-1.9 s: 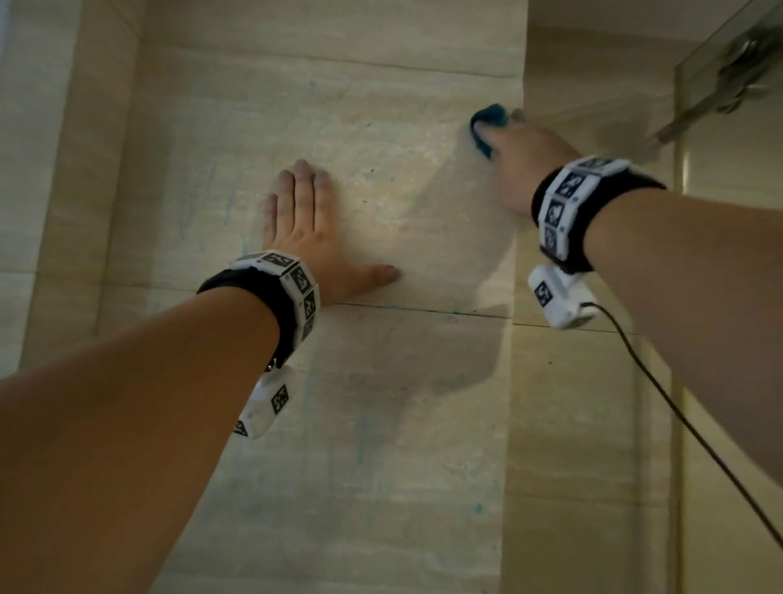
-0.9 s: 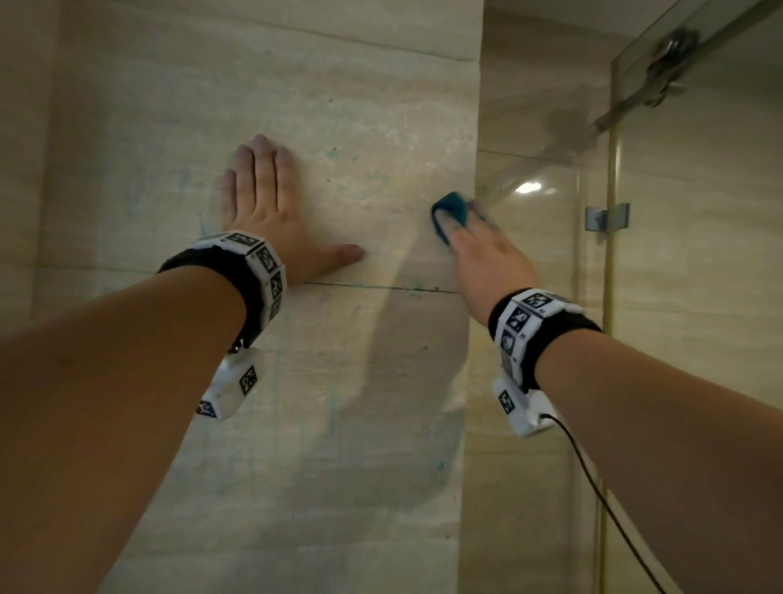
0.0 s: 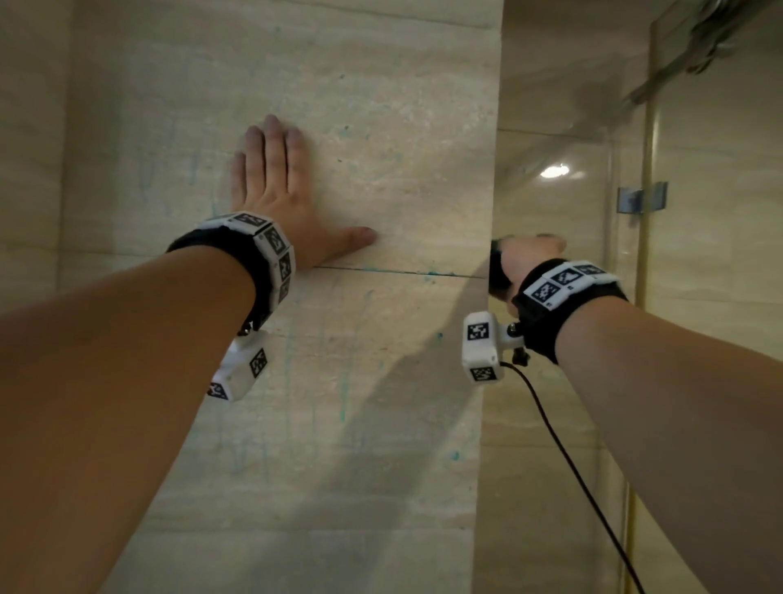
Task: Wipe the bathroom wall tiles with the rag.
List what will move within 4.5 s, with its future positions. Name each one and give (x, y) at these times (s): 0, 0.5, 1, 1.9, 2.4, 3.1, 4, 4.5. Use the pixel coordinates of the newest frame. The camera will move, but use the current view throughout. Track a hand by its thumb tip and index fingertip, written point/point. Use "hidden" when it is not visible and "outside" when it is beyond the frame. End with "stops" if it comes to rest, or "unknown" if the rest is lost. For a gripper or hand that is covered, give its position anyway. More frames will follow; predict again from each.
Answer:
teal rag: (497, 267) (497, 256) (491, 244) (533, 243) (394, 185) (415, 201) (454, 117) (368, 161)
left hand: (379, 229)/(288, 129) (380, 230)/(288, 130) (379, 229)/(288, 130) (375, 234)/(287, 133) (366, 236)/(289, 134) (366, 238)/(291, 133) (364, 238)/(290, 133) (345, 223)/(290, 135)
right hand: (492, 242)/(512, 246) (493, 228)/(478, 240) (501, 236)/(484, 234) (526, 252)/(521, 261) (398, 213)/(395, 156) (430, 139)/(427, 120) (417, 150)/(434, 107) (328, 212)/(339, 156)

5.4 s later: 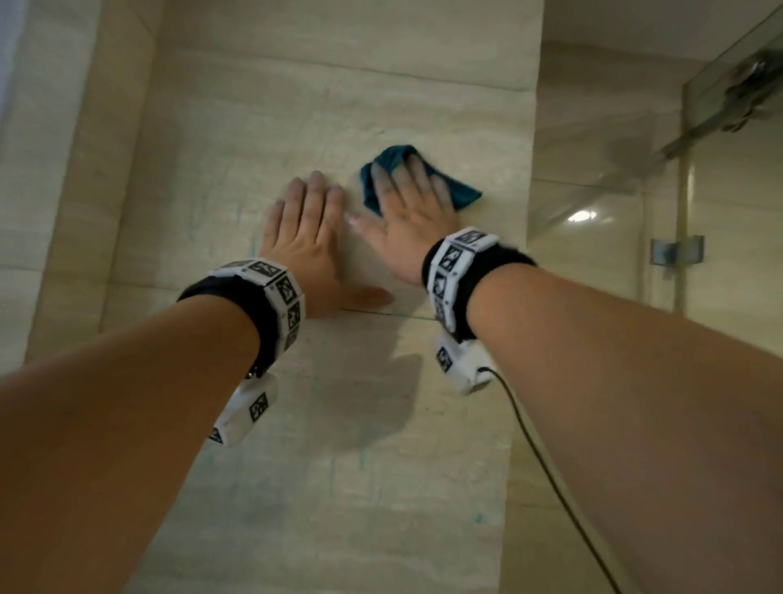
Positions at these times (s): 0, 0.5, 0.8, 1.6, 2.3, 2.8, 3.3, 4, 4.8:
teal rag: (407, 174) (498, 178) (496, 104) (442, 204) (398, 125) (413, 197) (437, 125) (469, 159) (502, 222)
left hand: (389, 288)/(329, 183) (395, 292)/(330, 184) (395, 291)/(333, 183) (356, 266)/(292, 146) (351, 264)/(290, 144) (349, 263)/(290, 142) (351, 266)/(291, 144) (352, 254)/(290, 144) (339, 253)/(294, 173)
right hand: (351, 212)/(378, 166) (450, 212)/(470, 168) (441, 131)/(483, 99) (395, 242)/(412, 194) (349, 153)/(375, 116) (375, 233)/(384, 189) (388, 144)/(419, 117) (418, 177)/(451, 145) (459, 248)/(500, 212)

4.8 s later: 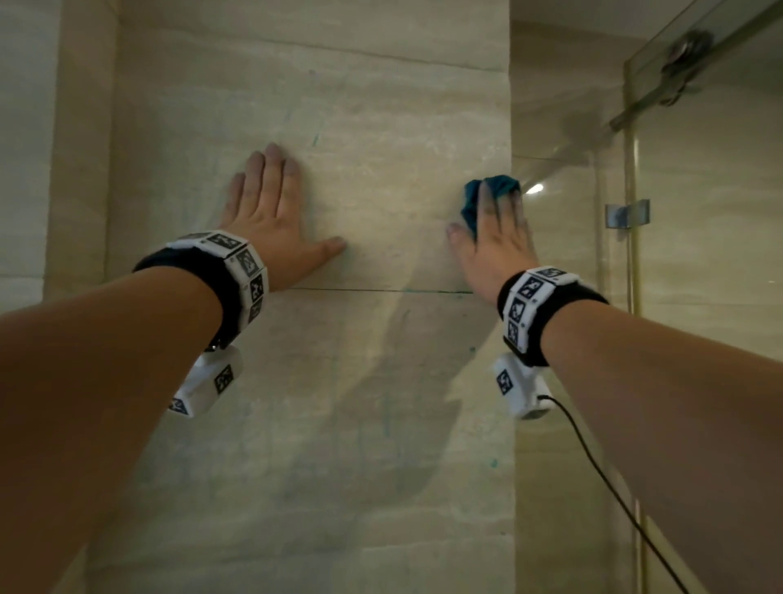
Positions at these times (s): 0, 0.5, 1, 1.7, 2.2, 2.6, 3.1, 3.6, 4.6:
teal rag: (489, 197) (375, 249) (479, 239) (477, 143) (400, 175) (475, 117) (362, 109) (489, 86) (474, 71)
left hand: (341, 236)/(286, 160) (311, 214)/(286, 160) (308, 214)/(256, 147) (326, 211)/(271, 149) (322, 208)/(268, 143) (338, 190)/(254, 106) (336, 202)/(254, 106) stops
right hand: (453, 224)/(485, 187) (333, 293)/(351, 235) (418, 249)/(463, 217) (425, 168)/(466, 134) (360, 215)/(372, 164) (438, 137)/(466, 103) (311, 141)/(334, 98) (446, 108)/(481, 73) (440, 92)/(473, 58)

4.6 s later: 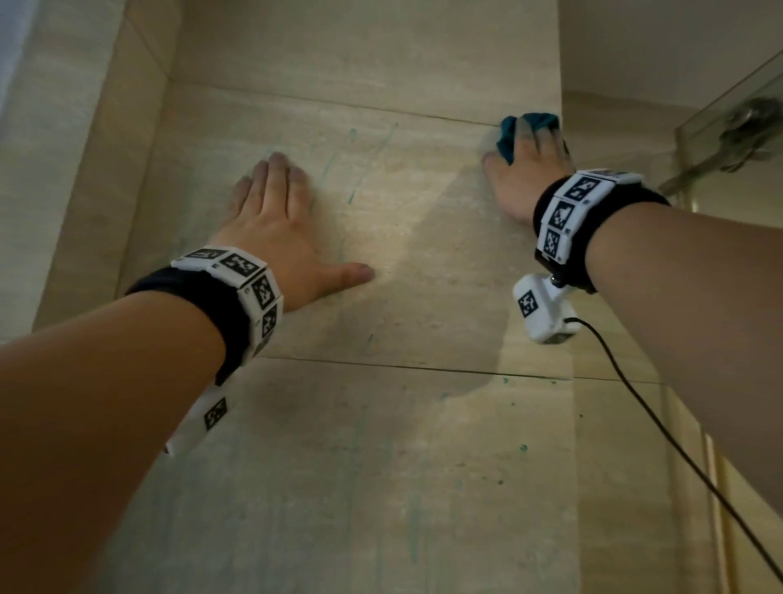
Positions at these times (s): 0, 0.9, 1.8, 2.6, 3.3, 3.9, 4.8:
teal rag: (526, 132) (456, 192) (376, 252) (349, 298) (339, 273) (417, 309) (434, 292)
left hand: (377, 266)/(295, 163) (364, 276)/(294, 161) (319, 317)/(292, 167) (292, 320)/(204, 188) (278, 344)/(207, 195) (289, 351)/(207, 195) (317, 337)/(212, 218)
right hand: (488, 152)/(524, 120) (476, 194)/(453, 176) (323, 286)/(342, 228) (291, 343)/(307, 282) (269, 305)/(306, 249) (359, 345)/(380, 285) (359, 326)/(398, 265)

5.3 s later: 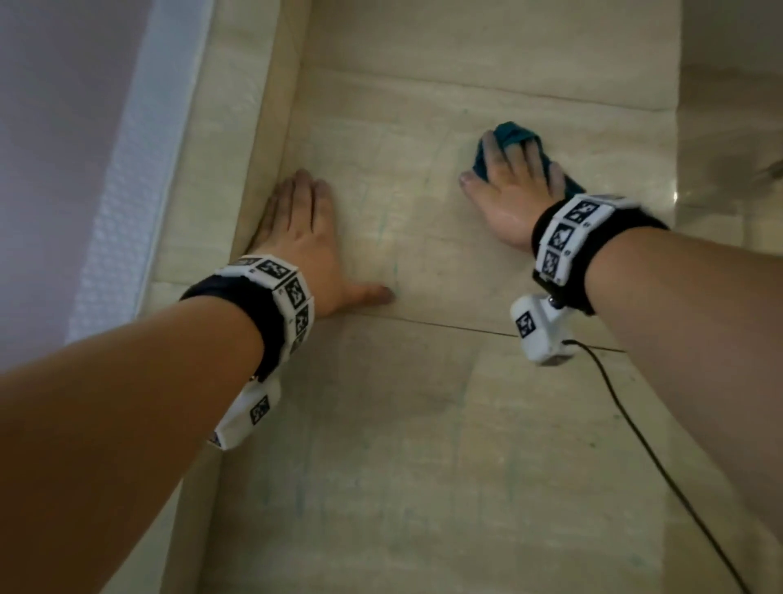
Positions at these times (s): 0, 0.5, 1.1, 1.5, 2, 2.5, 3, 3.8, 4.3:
teal rag: (514, 151) (415, 193) (527, 152) (439, 136) (468, 139) (398, 90) (593, 181) (427, 233) (414, 261)
left hand: (394, 293)/(318, 177) (376, 284)/(316, 176) (366, 299)/(320, 173) (363, 300)/(320, 174) (351, 296)/(324, 174) (347, 290)/(322, 174) (361, 295)/(324, 174) (352, 303)/(325, 182) (351, 301)/(324, 180)
right hand: (465, 175)/(488, 136) (358, 233)/(377, 179) (479, 173)/(505, 136) (391, 166)/(414, 122) (427, 163)/(447, 123) (372, 124)/(381, 84) (606, 182)/(583, 171) (456, 198)/(423, 183) (441, 240)/(419, 213)

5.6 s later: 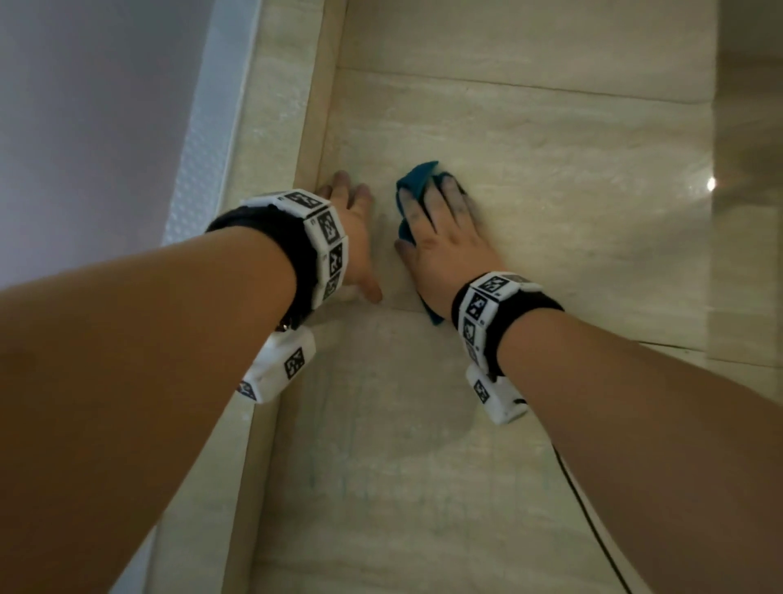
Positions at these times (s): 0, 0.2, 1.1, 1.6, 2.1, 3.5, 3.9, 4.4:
teal rag: (421, 202) (432, 204) (666, 202) (492, 170) (666, 179) (471, 168) (360, 183) (346, 209)
left hand: (379, 300)/(362, 181) (377, 304)/(362, 181) (417, 284)/(359, 179) (426, 281)/(358, 180) (428, 281)/(360, 180) (338, 255)/(315, 146) (299, 243)/(287, 157) (290, 242)/(286, 161)
right hand: (402, 239)/(407, 188) (435, 238)/(424, 200) (616, 216)/(673, 180) (449, 211)/(485, 157) (610, 191)/(674, 160) (435, 199)/(457, 155) (334, 226)/(342, 178) (339, 256)/(336, 203)

